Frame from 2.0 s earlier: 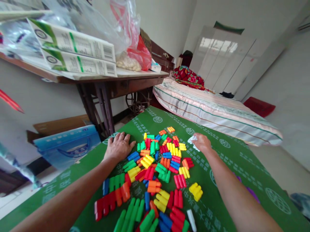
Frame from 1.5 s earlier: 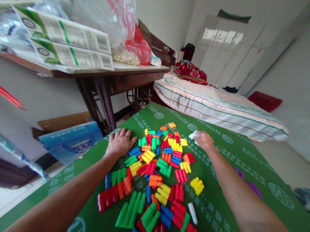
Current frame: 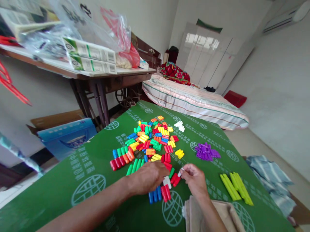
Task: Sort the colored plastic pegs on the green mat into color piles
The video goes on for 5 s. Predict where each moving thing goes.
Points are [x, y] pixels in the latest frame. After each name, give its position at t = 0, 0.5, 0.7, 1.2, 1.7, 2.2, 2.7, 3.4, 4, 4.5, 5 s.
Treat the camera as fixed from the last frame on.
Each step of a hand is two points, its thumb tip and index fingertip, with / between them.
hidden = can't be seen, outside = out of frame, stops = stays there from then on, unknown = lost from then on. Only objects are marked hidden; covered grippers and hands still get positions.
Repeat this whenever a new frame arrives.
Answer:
single white peg: [180, 173] [184, 182] [183, 191] [177, 183] [171, 167] [170, 167] [169, 163] stops
white double peg block: [167, 182] [170, 180] [171, 174] [165, 162] [164, 161] [165, 164] stops
red double peg block: [166, 193] [173, 188] [176, 181] [176, 171] [167, 166] hidden hidden hidden hidden hidden hidden
left hand: [164, 178]/[166, 181] [165, 180]/[170, 179] [167, 177]/[170, 175] [161, 166]/[165, 161] [162, 163]/[165, 160] [162, 165]/[168, 163] [163, 167]/[168, 164] [163, 164]/[168, 163] [163, 165]/[167, 163] [164, 167]/[170, 164] [165, 166]/[169, 164]
right hand: [181, 171]/[182, 173] [185, 180]/[188, 184] [180, 182]/[180, 178] [175, 173]/[176, 170] [168, 169]/[173, 168] [169, 170]/[169, 170] [170, 165]/[170, 167] [170, 161]/[171, 165] stops

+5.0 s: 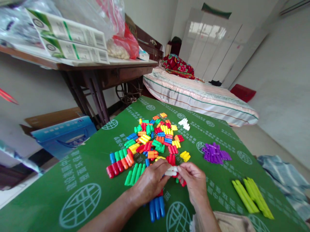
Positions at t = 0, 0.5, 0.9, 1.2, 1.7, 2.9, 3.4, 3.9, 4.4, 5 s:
single white peg: [175, 169] [175, 160] [174, 154] [172, 159] [165, 161] [166, 160] [164, 159] [165, 160] [165, 166] [162, 162]
white double peg block: [170, 171] [167, 164] [163, 159] [159, 152] [162, 153] [163, 154] [160, 151] [161, 153] [161, 155] [158, 135]
left hand: [170, 174]/[175, 171] [166, 167]/[169, 162] [163, 164]/[164, 160] [164, 158]/[163, 150] [164, 157]/[167, 155] [166, 158]/[169, 158] [164, 154]/[167, 154] [165, 156]/[167, 160] [165, 160]/[163, 167] unknown
right hand: [178, 167]/[178, 170] [172, 162]/[174, 157] [174, 155]/[174, 153] [169, 162]/[170, 161] [161, 165]/[167, 164] [163, 163]/[167, 160] [162, 163]/[164, 161] [161, 160]/[161, 160] [162, 161]/[161, 161] [158, 159]/[157, 158]

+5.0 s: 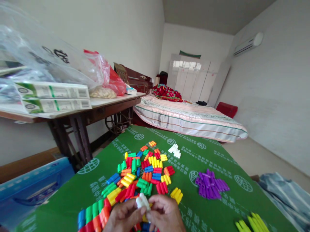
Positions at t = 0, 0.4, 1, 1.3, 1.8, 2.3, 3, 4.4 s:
single white peg: [149, 216] [164, 175] [175, 160] [178, 157] [179, 157] hidden hidden hidden
white double peg block: [143, 177] [142, 163] [170, 156] [176, 157] [177, 157] [176, 155] hidden hidden
right hand: [142, 214]/[144, 210] [163, 171]/[161, 172] [176, 157]/[175, 157] [179, 156]/[177, 156] [182, 155]/[177, 156] [182, 155]/[176, 154] [181, 155]/[177, 158] [181, 156]/[178, 159]

